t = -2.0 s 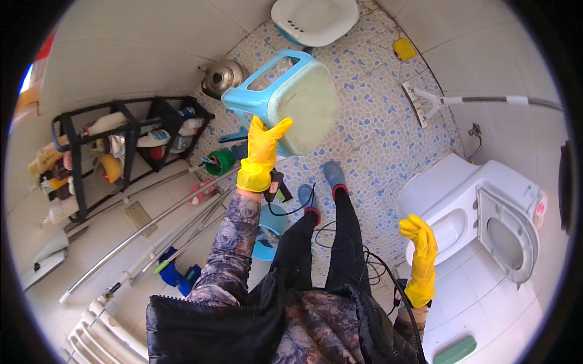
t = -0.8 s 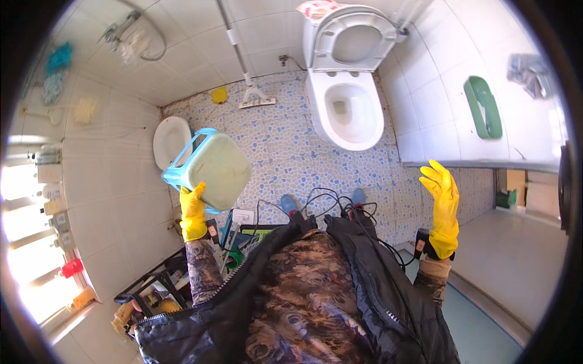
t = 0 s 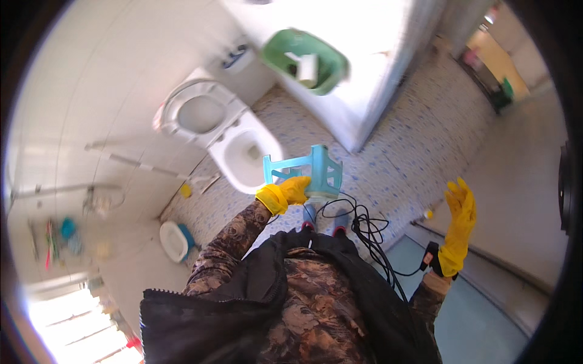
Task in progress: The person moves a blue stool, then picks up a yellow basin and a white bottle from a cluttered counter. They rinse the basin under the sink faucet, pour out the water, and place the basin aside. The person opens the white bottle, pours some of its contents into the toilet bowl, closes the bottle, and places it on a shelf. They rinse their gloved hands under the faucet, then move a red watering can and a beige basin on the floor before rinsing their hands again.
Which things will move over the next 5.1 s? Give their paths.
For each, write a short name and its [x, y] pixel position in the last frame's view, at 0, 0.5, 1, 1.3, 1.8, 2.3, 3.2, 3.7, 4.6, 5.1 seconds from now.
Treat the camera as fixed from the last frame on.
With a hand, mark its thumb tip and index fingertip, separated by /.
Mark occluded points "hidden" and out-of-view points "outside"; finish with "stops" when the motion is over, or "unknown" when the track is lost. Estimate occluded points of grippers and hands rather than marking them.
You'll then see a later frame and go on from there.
blue plastic stool: [308, 173] [444, 151] [460, 99] [449, 65] [428, 53] [420, 43] [377, 45] stops
left hand: [308, 200]/[309, 189] [428, 172]/[431, 166] [443, 119]/[440, 109] [439, 88]/[433, 78] [425, 65]/[415, 64] [414, 63]/[407, 56] [378, 63]/[376, 65] [391, 3]/[386, 7] [384, 8]/[384, 10] outside
right hand: [471, 196]/[462, 182] [511, 279]/[508, 259] [532, 180]/[525, 171] [527, 120]/[519, 113] [515, 68]/[507, 70] [476, 36]/[470, 39] [459, 60]/[456, 67] outside outside outside

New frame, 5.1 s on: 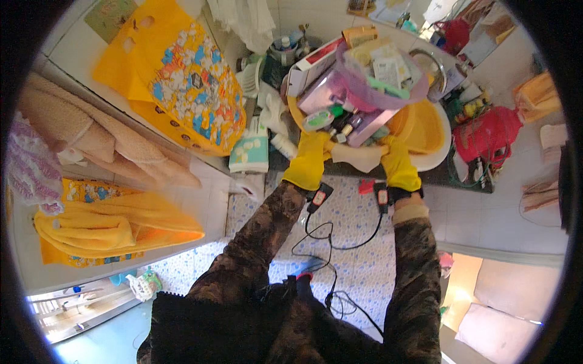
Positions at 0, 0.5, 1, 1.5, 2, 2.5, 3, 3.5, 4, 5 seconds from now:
yellow basin full of toiletries: [346, 98] [408, 166] [381, 247] [317, 209] [293, 173] [285, 170] [285, 153] [284, 142] [296, 171] hidden
small white bottle: [284, 147] [284, 147] [284, 147] [284, 147] [284, 147] [284, 147] [284, 147] [284, 147] [284, 147] [338, 167]
left hand: [325, 129]/[323, 125] [368, 204]/[372, 192] [348, 269]/[351, 261] [292, 235]/[295, 233] [273, 197]/[276, 196] [268, 193]/[269, 191] [268, 175]/[268, 174] [270, 162]/[271, 165] [288, 206]/[291, 206] [280, 198]/[288, 193]
right hand: [383, 149]/[382, 140] [422, 232]/[423, 221] [380, 288]/[385, 280] [321, 244]/[325, 238] [305, 194]/[308, 191] [316, 203]/[308, 199] [309, 176]/[297, 170] [329, 211]/[322, 202] [359, 234]/[348, 230] [332, 173]/[329, 161]

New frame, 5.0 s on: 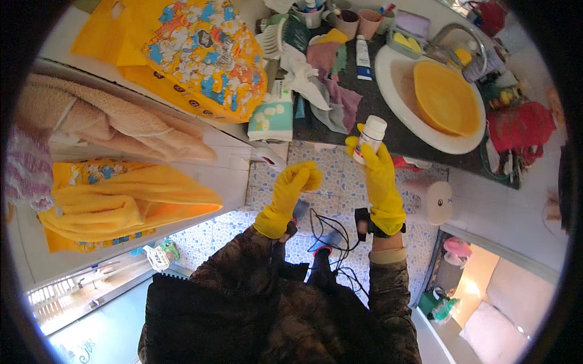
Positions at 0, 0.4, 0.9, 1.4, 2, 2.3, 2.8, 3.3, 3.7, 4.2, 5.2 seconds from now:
small white bottle: [370, 139] [417, 203] [474, 229] [472, 184] [468, 123] [461, 114] [452, 107] [449, 96] [452, 108] [455, 100] [456, 99]
left hand: [305, 170]/[313, 165] [361, 160]/[381, 152] [473, 211]/[480, 185] [471, 175]/[477, 153] [451, 82]/[457, 79] [447, 74]/[456, 71] [448, 79]/[449, 71] [438, 105]/[435, 99] [437, 108]/[435, 103] [435, 105]/[434, 102] [456, 98]/[456, 94]
right hand: [363, 145]/[360, 131] [441, 213]/[396, 183] [461, 234]/[491, 219] [463, 196]/[469, 169] [464, 130]/[469, 121] [456, 120]/[461, 118] [448, 110]/[450, 105] [445, 104]/[448, 99] [451, 111]/[452, 107] [458, 109]/[457, 98] [452, 110]/[453, 101]

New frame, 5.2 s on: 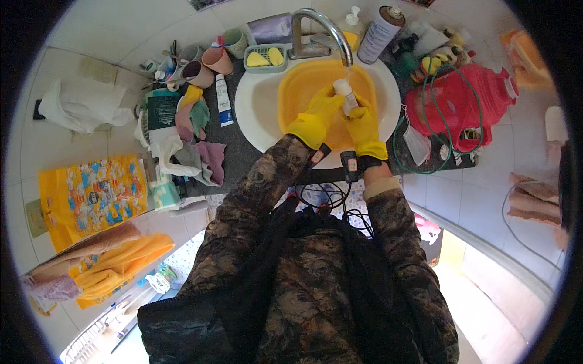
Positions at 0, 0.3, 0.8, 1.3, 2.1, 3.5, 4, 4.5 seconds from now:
small white bottle: [346, 96] [353, 95] [362, 102] [327, 104] [263, 135] [287, 160] [222, 185] [225, 182]
empty yellow basin: [325, 105] [325, 105] [325, 105] [325, 105] [356, 104] [351, 134] [236, 117] [242, 116]
left hand: [341, 98]/[344, 90] [348, 99]/[348, 86] [325, 73]/[327, 57] [341, 109]/[340, 98] [262, 128]/[262, 120] [292, 146]/[297, 142] [220, 168]/[225, 165] [221, 168]/[229, 166]
right hand: [344, 110]/[347, 97] [343, 104]/[348, 92] [352, 105]/[358, 91] [332, 112]/[335, 99] [395, 127]/[393, 130] [394, 165]/[389, 171] [329, 111]/[328, 105] [317, 101]/[317, 97]

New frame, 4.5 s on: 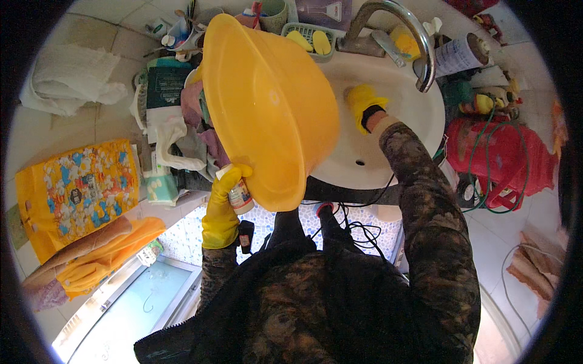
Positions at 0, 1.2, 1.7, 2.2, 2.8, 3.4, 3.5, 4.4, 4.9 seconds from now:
small white bottle: [236, 190] [244, 180] [242, 188] [246, 181] [245, 182] [244, 178] [244, 178] [241, 193] [256, 195]
empty yellow basin: [267, 109] [288, 96] [278, 106] [281, 101] [283, 103] [282, 96] [282, 96] [280, 103] [324, 139]
left hand: [234, 173]/[243, 170] [241, 161]/[254, 158] [240, 169]/[250, 164] [241, 162]/[251, 160] [241, 164]/[252, 160] [239, 163]/[252, 151] [237, 162]/[251, 150] [235, 175]/[247, 167] [269, 174]/[269, 172]
right hand: [349, 100]/[349, 95] [408, 127]/[405, 118] [345, 105]/[345, 103] [338, 111]/[340, 105] [334, 104]/[336, 100] [331, 103]/[328, 104] [337, 97]/[329, 98] [412, 56]/[411, 47] [422, 170]/[400, 164]

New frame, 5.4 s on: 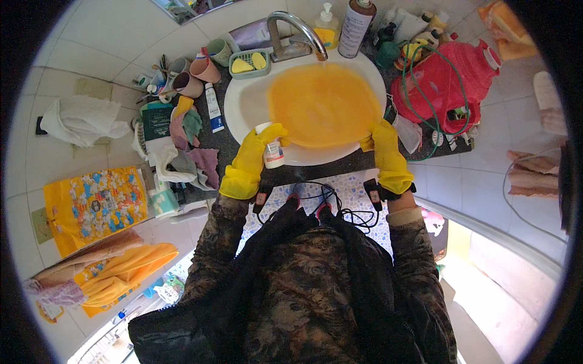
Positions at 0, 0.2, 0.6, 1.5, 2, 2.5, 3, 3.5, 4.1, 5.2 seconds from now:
small white bottle: [271, 147] [264, 153] [280, 155] [241, 173] [241, 169] [240, 169] [248, 136] [313, 61] [261, 109] [284, 255]
empty yellow basin: [324, 105] [313, 103] [366, 95] [377, 94] [351, 97] [353, 94] [388, 91] [391, 110] [385, 113] [359, 183]
left hand: [276, 129]/[281, 130] [271, 134]/[276, 136] [283, 138]/[291, 138] [237, 155]/[248, 151] [237, 152]/[246, 148] [233, 153]/[243, 149] [251, 116]/[259, 115] [312, 67]/[320, 50] [269, 116]/[261, 98] [285, 246]/[286, 242]
right hand: [370, 120]/[365, 125] [363, 119]/[359, 121] [407, 98]/[411, 98] [380, 71]/[386, 57] [410, 99]/[406, 105] [378, 65]/[387, 55] [417, 76]/[423, 67] [435, 110]/[440, 99] [431, 110]/[439, 97] [383, 203]/[387, 203]

